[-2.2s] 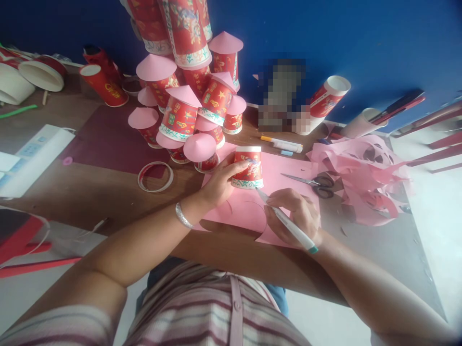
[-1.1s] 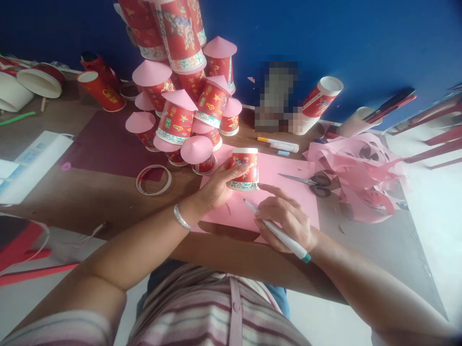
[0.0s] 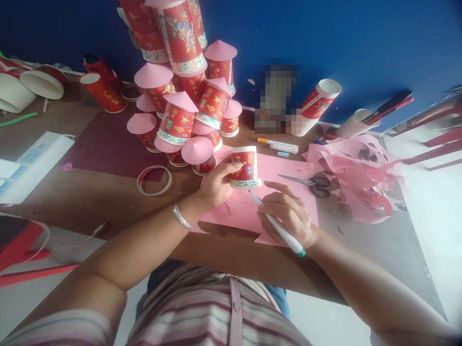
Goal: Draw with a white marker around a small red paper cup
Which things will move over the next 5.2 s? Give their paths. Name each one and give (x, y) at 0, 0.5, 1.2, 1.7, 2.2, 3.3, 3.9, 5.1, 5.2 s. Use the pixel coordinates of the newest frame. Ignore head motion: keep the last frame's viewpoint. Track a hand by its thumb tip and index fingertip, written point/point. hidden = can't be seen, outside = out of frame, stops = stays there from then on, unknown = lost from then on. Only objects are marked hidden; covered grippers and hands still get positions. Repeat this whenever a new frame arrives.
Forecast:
white marker with green end: (279, 226) (286, 219) (287, 220) (291, 207) (296, 207) (269, 206) (263, 202) (287, 191) (287, 190)
left hand: (240, 162)/(245, 162) (245, 164)/(249, 158) (255, 174)/(257, 166) (261, 179)/(251, 163) (244, 167)/(249, 160) (265, 183)/(247, 165) (263, 184)/(247, 165) (252, 175)/(251, 162) (251, 174)/(251, 162)
right hand: (260, 210)/(255, 213) (265, 202)/(261, 203) (266, 205)/(262, 205) (270, 196)/(271, 193) (275, 194)/(275, 192) (255, 187)/(249, 185) (253, 187)/(243, 186) (269, 173)/(263, 175) (270, 172)/(264, 175)

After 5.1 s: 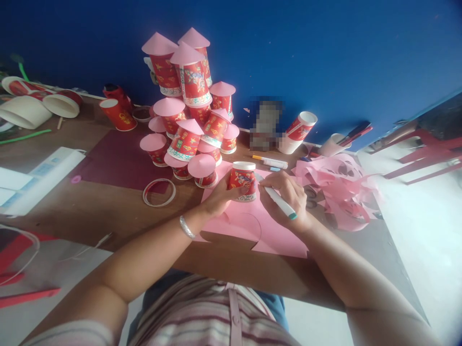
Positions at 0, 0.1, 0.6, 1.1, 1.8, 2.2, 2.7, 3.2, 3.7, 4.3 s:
white marker with green end: (279, 200) (279, 199) (282, 196) (281, 201) (267, 209) (266, 210) (265, 209) (262, 211) stops
left hand: (250, 187)/(248, 176) (250, 186)/(249, 176) (248, 185)/(250, 179) (248, 184)/(249, 175) (256, 190)/(243, 177) stops
right hand: (264, 186)/(259, 187) (265, 184)/(260, 187) (266, 184)/(262, 188) (264, 188)/(262, 193) (256, 197)/(248, 193) (259, 196)/(246, 191) (260, 197)/(246, 191) (259, 199)/(245, 196) (256, 200)/(246, 201) (253, 201)/(246, 201)

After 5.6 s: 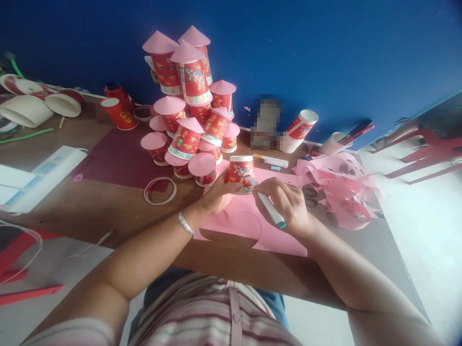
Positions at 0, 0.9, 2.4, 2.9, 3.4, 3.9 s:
white marker with green end: (270, 207) (270, 207) (276, 204) (277, 205) (278, 204) (281, 201)
right hand: (263, 192)/(253, 191) (262, 192)/(252, 193) (261, 190)/(258, 193) (262, 190)/(259, 192) (262, 190)/(257, 188) (263, 185)/(262, 188)

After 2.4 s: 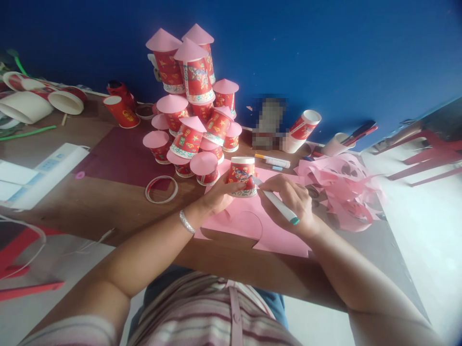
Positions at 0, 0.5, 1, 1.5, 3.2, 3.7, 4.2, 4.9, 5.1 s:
small red patterned paper cup: (243, 177) (242, 176) (245, 178) (244, 178) (262, 166) (256, 166) stops
white marker with green end: (278, 204) (279, 205) (281, 204) (283, 201) hidden (289, 175) (294, 181) stops
left hand: (249, 184)/(252, 174) (249, 182)/(251, 173) (252, 185)/(251, 174) (254, 184)/(249, 171) (269, 172)/(274, 166) (260, 169)/(266, 166) (263, 170)/(265, 168) stops

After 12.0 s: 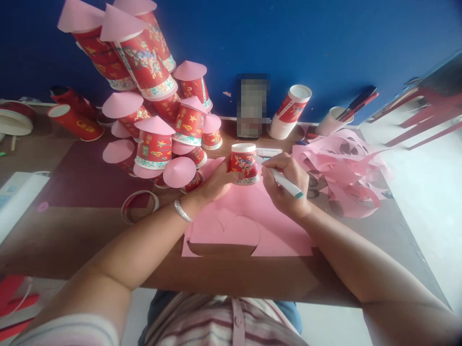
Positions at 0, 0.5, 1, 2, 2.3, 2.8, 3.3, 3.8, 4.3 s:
white marker with green end: (284, 182) (281, 181) (275, 186) (278, 187) (281, 183) (279, 184) (274, 188) (271, 190) (270, 193)
right hand: (265, 169)/(264, 170) (264, 169)/(263, 170) (261, 173)/(259, 176) (262, 174)/(259, 178) (265, 171)/(262, 171) (262, 171)/(260, 172) (259, 175)/(256, 177) (257, 177)/(254, 181) (257, 178)/(252, 181)

